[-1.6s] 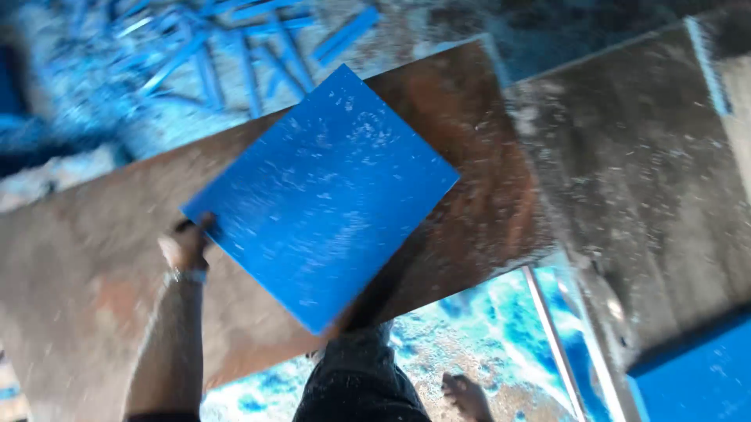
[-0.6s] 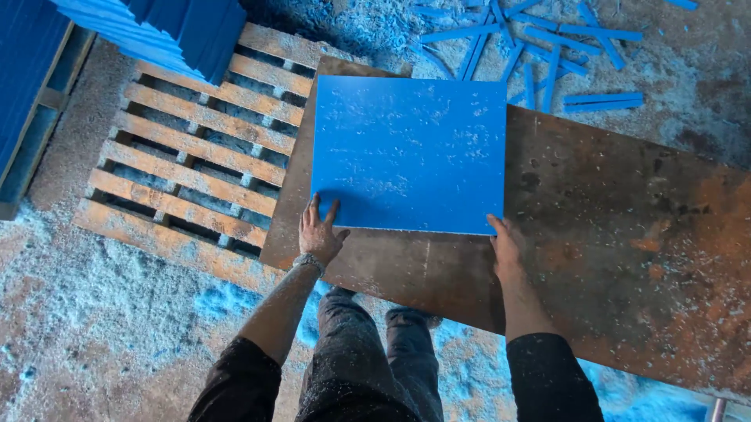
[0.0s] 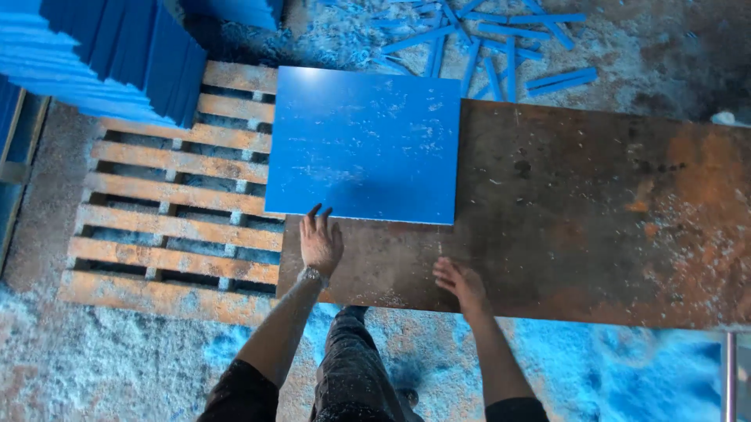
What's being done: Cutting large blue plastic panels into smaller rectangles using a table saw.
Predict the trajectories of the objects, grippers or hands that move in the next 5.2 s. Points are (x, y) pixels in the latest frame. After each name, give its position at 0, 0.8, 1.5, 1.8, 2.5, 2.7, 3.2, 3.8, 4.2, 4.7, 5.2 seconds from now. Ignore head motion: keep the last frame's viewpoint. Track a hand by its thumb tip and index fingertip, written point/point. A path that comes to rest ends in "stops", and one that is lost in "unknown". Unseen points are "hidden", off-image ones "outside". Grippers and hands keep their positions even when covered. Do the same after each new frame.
left hand: (335, 229)/(331, 211) outside outside outside outside outside outside outside outside outside outside
right hand: (450, 262)/(442, 260) outside outside outside outside outside outside outside outside outside outside

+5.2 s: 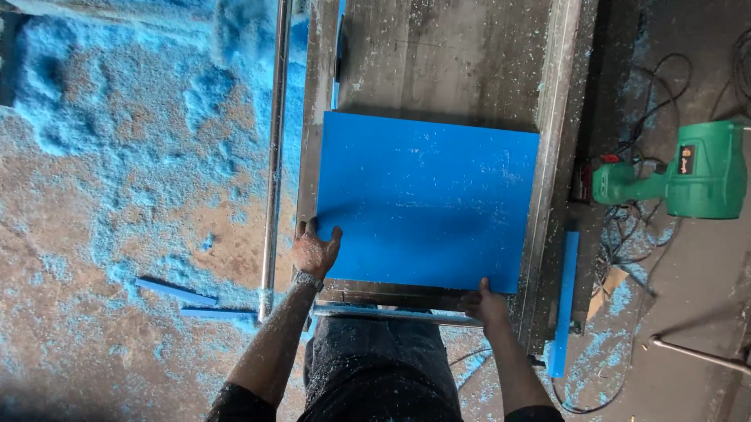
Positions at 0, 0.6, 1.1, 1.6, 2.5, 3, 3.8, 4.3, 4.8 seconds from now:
blue plastic panel: (425, 202) (427, 194) (421, 199) (420, 197) (423, 184) (430, 171) (431, 155) (434, 140) (435, 124)
left hand: (338, 230)/(311, 218) (340, 225)/(310, 211) (397, 268)/(385, 214) (420, 283)/(421, 224) (421, 269)/(423, 211) (422, 259)/(424, 201) (422, 244)/(425, 185) (423, 232)/(427, 171) (425, 217)/(429, 155)
right hand: (483, 279)/(469, 292) (482, 272)/(471, 286) (435, 282)/(456, 240) (432, 279)/(456, 235) (433, 268)/(459, 221) (434, 256)/(460, 212) (435, 241)/(462, 195) (438, 228)/(464, 180) (439, 212)/(466, 164)

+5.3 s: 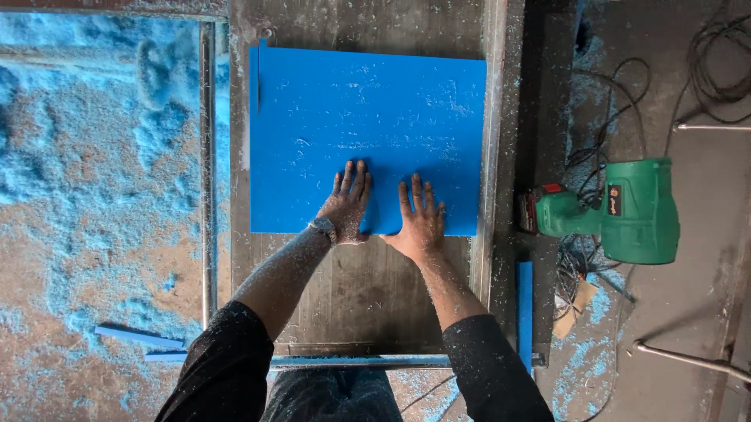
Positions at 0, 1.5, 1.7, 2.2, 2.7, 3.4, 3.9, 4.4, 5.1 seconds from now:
blue plastic panel: (366, 141) (373, 82) (375, 74) (366, 59) (366, 41) outside outside stops
left hand: (368, 243)/(365, 174) (367, 181)/(365, 111) (367, 175)/(366, 103) (367, 161)/(365, 87) (367, 141)/(365, 67) (372, 36)/outside (414, 266)/(412, 252) (237, 384)/(236, 377) outside
right hand: (383, 236)/(402, 182) (383, 177)/(404, 119) (383, 170)/(403, 111) (384, 155)/(404, 95) (383, 138)/(403, 76) (395, 164)/(412, 136) (396, 171)/(412, 143) (357, 276)/(384, 253) (165, 357)/(176, 367)

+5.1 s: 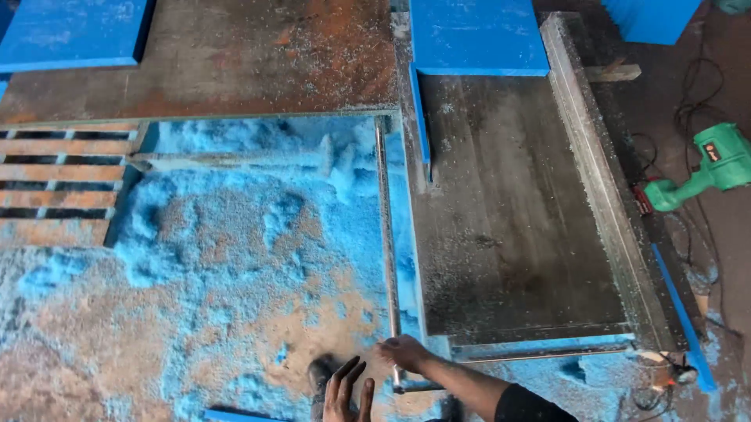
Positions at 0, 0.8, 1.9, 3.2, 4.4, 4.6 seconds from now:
blue plastic panel: (478, 29) (478, 29) (478, 29) (470, 31) (119, 12) (59, 11)
left hand: (368, 376)/(362, 362) (270, 204)/(270, 208) (403, 68)/(408, 69) (426, 21)/(419, 34) (44, 16)/(53, 33) outside/(2, 30)
right hand: (378, 343)/(384, 357) (326, 210)/(322, 223) (337, 118)/(334, 127) (341, 47)/(378, 33) (181, 58)/(191, 75) (122, 73)/(137, 90)

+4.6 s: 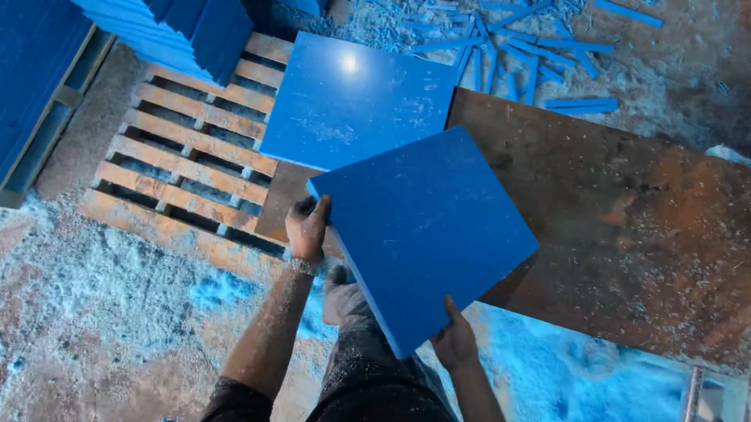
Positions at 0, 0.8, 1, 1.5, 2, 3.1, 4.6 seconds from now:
blue plastic panel: (358, 103) (358, 103) (358, 103) (358, 103) hidden (284, 109) hidden
blue plastic panel: (422, 234) (362, 208) (343, 197) (353, 105) (356, 97) (277, 92) outside
left hand: (328, 202)/(326, 205) (265, 198)/(266, 219) (245, 185)/(248, 206) (267, 107)/(263, 121) (263, 104)/(258, 116) (203, 80)/(219, 99) outside
right hand: (451, 301)/(441, 294) (433, 291)/(434, 288) (431, 280)/(425, 281) (427, 191)/(422, 204) (447, 155)/(451, 171) (365, 127)/(383, 147) outside

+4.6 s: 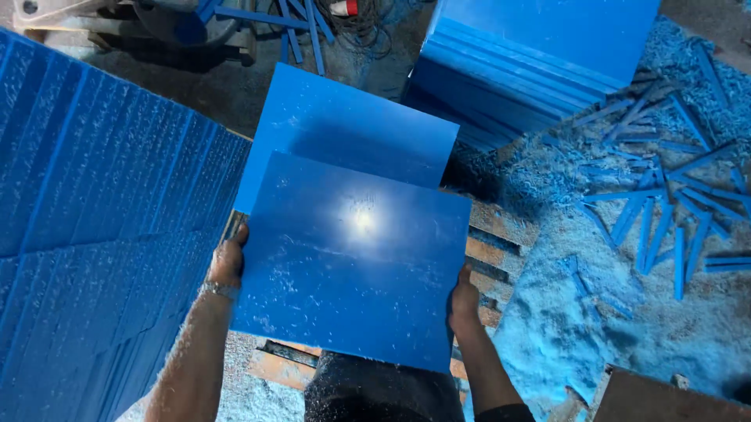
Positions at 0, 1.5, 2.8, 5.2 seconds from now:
blue plastic panel: (354, 260) (352, 150) hidden hidden
left hand: (244, 224)/(249, 227) (418, 244)/(423, 204) outside/(748, 156) outside
right hand: (468, 264)/(447, 273) (529, 336)/(518, 342) (668, 355)/(659, 352) unknown

